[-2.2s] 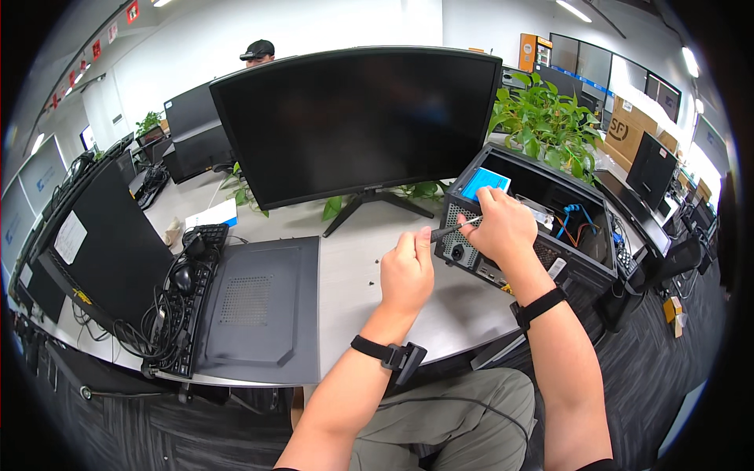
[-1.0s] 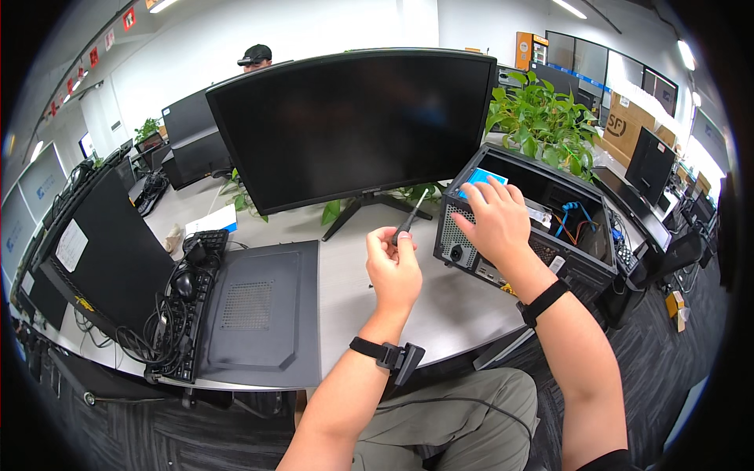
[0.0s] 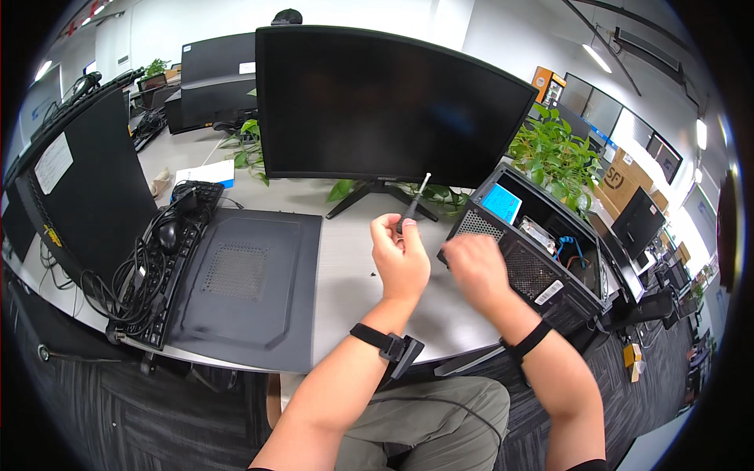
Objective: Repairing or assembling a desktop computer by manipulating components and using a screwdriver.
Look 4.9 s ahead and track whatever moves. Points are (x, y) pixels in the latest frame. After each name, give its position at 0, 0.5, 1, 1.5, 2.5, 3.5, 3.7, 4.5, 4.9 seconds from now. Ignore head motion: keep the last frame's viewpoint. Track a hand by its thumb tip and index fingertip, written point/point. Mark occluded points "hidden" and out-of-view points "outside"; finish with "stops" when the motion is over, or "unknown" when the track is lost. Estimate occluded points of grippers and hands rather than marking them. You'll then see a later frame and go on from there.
black-handled screwdriver: (411, 208) (418, 208) (421, 210) (425, 213) (425, 220) (445, 229) (442, 224) (366, 258) (362, 260)
left hand: (410, 221)/(400, 216) (410, 223)/(402, 219) (415, 223)/(406, 219) (416, 224)/(406, 220) (418, 226)/(410, 223) (431, 232)/(425, 228) (425, 229)/(419, 227) (348, 272)/(336, 258) (337, 272)/(332, 263)
right hand: (451, 260)/(447, 248) (414, 283)/(411, 281) (492, 229)/(494, 222) (516, 220)/(513, 208) (499, 217)/(500, 211) (498, 217)/(498, 212) (498, 219)/(500, 213) (491, 216)/(497, 208) (491, 215)/(498, 206)

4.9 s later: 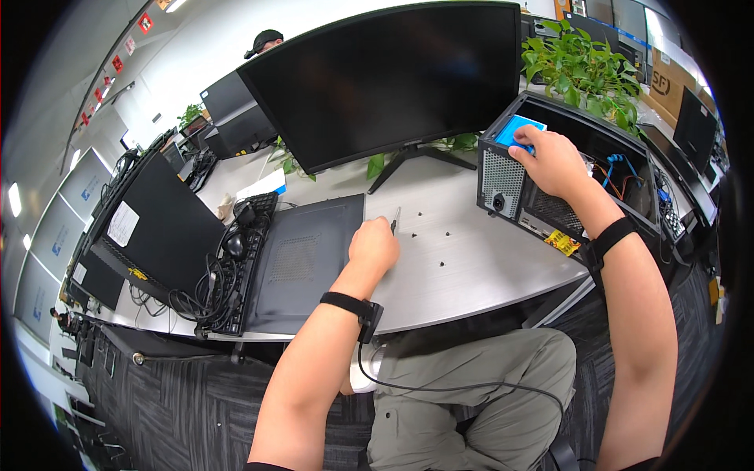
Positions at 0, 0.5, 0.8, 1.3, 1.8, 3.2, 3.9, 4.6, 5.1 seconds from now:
small black screw: (413, 235) (413, 235) (413, 235) (413, 235) (413, 235) (413, 235) (446, 217) (479, 197) (483, 195)
left hand: (386, 241)/(382, 234) (413, 236)/(412, 233) (458, 214)/(456, 213) (481, 201)/(479, 196) (483, 200)/(481, 198) (455, 211)/(460, 206) (461, 213)/(466, 214) (475, 202)/(472, 198) (476, 201)/(474, 198)

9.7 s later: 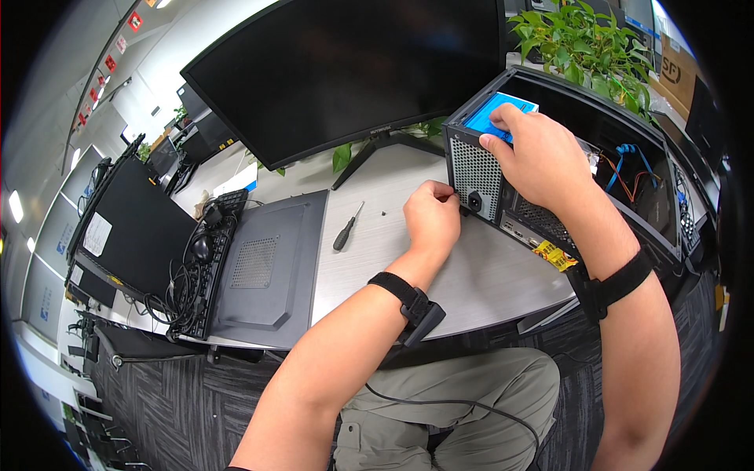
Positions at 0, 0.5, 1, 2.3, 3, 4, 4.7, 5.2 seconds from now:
left hand: (454, 194)/(448, 192) (456, 196)/(449, 195) (454, 195)/(451, 194) (451, 195)/(448, 194) (451, 194)/(446, 189) (423, 165)/(419, 164) (497, 135)/(493, 127) (505, 108)/(497, 102)
right hand: (492, 140)/(506, 127) (491, 139)/(506, 127) (491, 138)/(505, 126) (489, 141)/(505, 128) (488, 138)/(506, 133) (488, 140)/(505, 130) (497, 147)/(512, 141) (510, 163)/(521, 155)

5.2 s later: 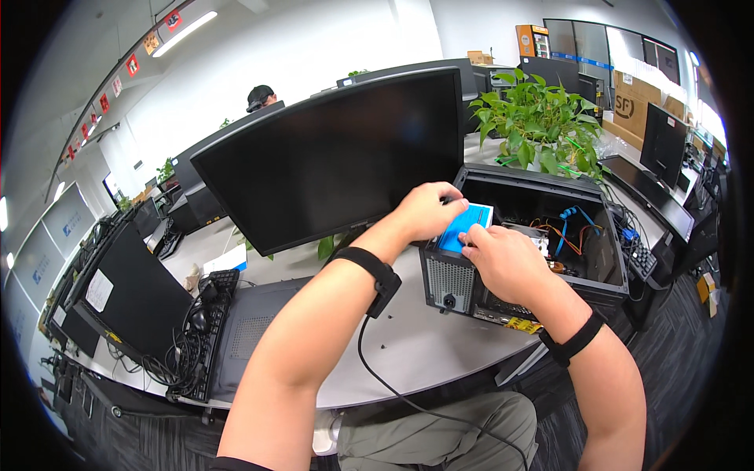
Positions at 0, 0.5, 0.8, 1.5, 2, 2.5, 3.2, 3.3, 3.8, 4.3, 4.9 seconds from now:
left hand: (464, 205)/(458, 198) (507, 233)/(489, 213) (518, 229)/(490, 208) (517, 219)/(492, 218) (517, 220)/(490, 212) (518, 218)/(492, 210) (515, 218)/(494, 210) (517, 218)/(495, 210) (516, 220)/(495, 212) (516, 217)/(502, 208) (503, 222)/(487, 216)
right hand: (467, 252)/(476, 244) (497, 261)/(500, 253) (539, 307)/(529, 289) (443, 373)/(435, 359) (456, 346)/(452, 335) (459, 329)/(460, 322) (459, 328)/(462, 323) (461, 329)/(462, 323) (459, 326)/(464, 323) (461, 328)/(463, 323) (468, 342)/(475, 338)

